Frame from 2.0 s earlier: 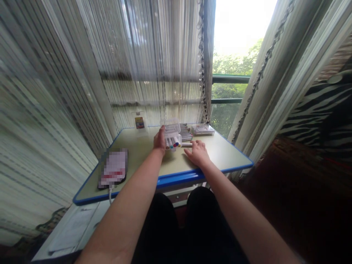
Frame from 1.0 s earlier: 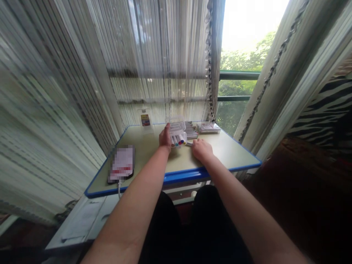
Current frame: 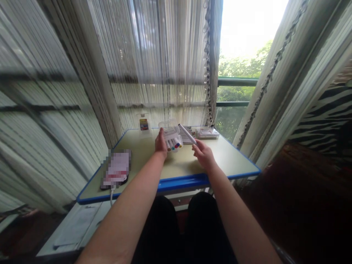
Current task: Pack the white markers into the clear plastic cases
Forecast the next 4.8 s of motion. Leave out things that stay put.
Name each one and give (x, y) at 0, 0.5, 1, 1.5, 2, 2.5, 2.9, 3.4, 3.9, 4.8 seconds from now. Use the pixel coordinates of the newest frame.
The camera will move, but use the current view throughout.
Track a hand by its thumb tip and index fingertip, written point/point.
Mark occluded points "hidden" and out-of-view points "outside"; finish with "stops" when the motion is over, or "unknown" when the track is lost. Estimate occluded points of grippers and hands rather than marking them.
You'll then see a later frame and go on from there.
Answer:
white marker with dark cap: (188, 134) (203, 135) (201, 145) (196, 144) (193, 145) (198, 140) (197, 141) (193, 141) (184, 152) (178, 154)
right hand: (193, 145)/(191, 141) (195, 145)/(198, 134) (201, 139)/(201, 138) (191, 144)/(195, 143) (189, 148)/(192, 146) (197, 143)/(196, 140) (201, 140)/(201, 138) (199, 140)/(198, 138) (181, 155)/(178, 151) (178, 163)/(174, 151)

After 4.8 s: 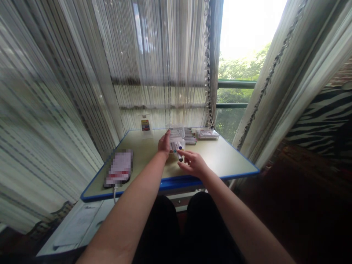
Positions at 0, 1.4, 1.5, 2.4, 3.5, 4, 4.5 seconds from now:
right hand: (179, 163)/(175, 152) (181, 156)/(176, 154) (180, 156)/(177, 153) (180, 155)/(179, 155) (182, 156)/(178, 152) (182, 157)/(178, 152) (186, 152)/(184, 146)

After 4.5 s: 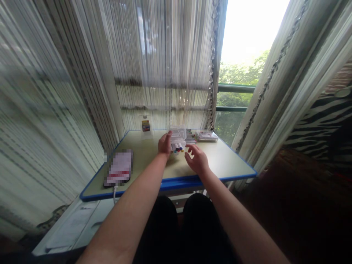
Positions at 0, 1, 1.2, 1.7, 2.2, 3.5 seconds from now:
white marker with green cap: hidden (188, 144) (190, 145) (189, 150) (189, 143) (194, 138)
right hand: (186, 153)/(184, 147) (180, 154)/(184, 147) (185, 152)/(186, 144) (189, 150)/(186, 150) (195, 148)/(192, 148) (195, 144)/(193, 135)

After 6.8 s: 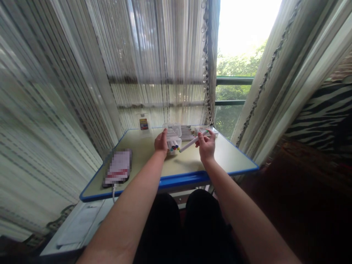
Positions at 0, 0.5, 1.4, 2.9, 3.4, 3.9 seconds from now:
white marker with green cap: (194, 142) (192, 143) (194, 147) (194, 147) (187, 144) (185, 140)
right hand: (199, 133)/(205, 131) (201, 136)/(205, 132) (200, 137)/(205, 133) (197, 138)/(200, 133) (197, 136)/(200, 134) (187, 141)/(193, 139)

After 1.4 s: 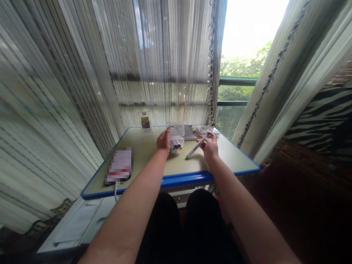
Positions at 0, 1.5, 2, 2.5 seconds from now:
white marker with green cap: (196, 147) (196, 147) (189, 143) (187, 140)
right hand: (202, 137)/(207, 133) (200, 138)/(203, 132) (200, 136)/(203, 133) (190, 140)/(196, 138)

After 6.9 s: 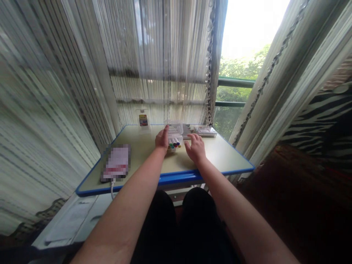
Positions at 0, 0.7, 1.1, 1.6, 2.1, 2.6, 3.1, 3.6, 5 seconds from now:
white marker with pink cap: (187, 138) (187, 139) (189, 143) (189, 135) (190, 135) (191, 137) (213, 127) (195, 130) (192, 137)
right hand: (187, 141)/(187, 136) (187, 145)/(184, 137) (190, 144)/(189, 143) (191, 136)/(191, 132) (195, 132)/(192, 132) (201, 134)/(198, 129) (204, 129)/(204, 130) (192, 132)/(194, 127) (200, 134)/(204, 127)

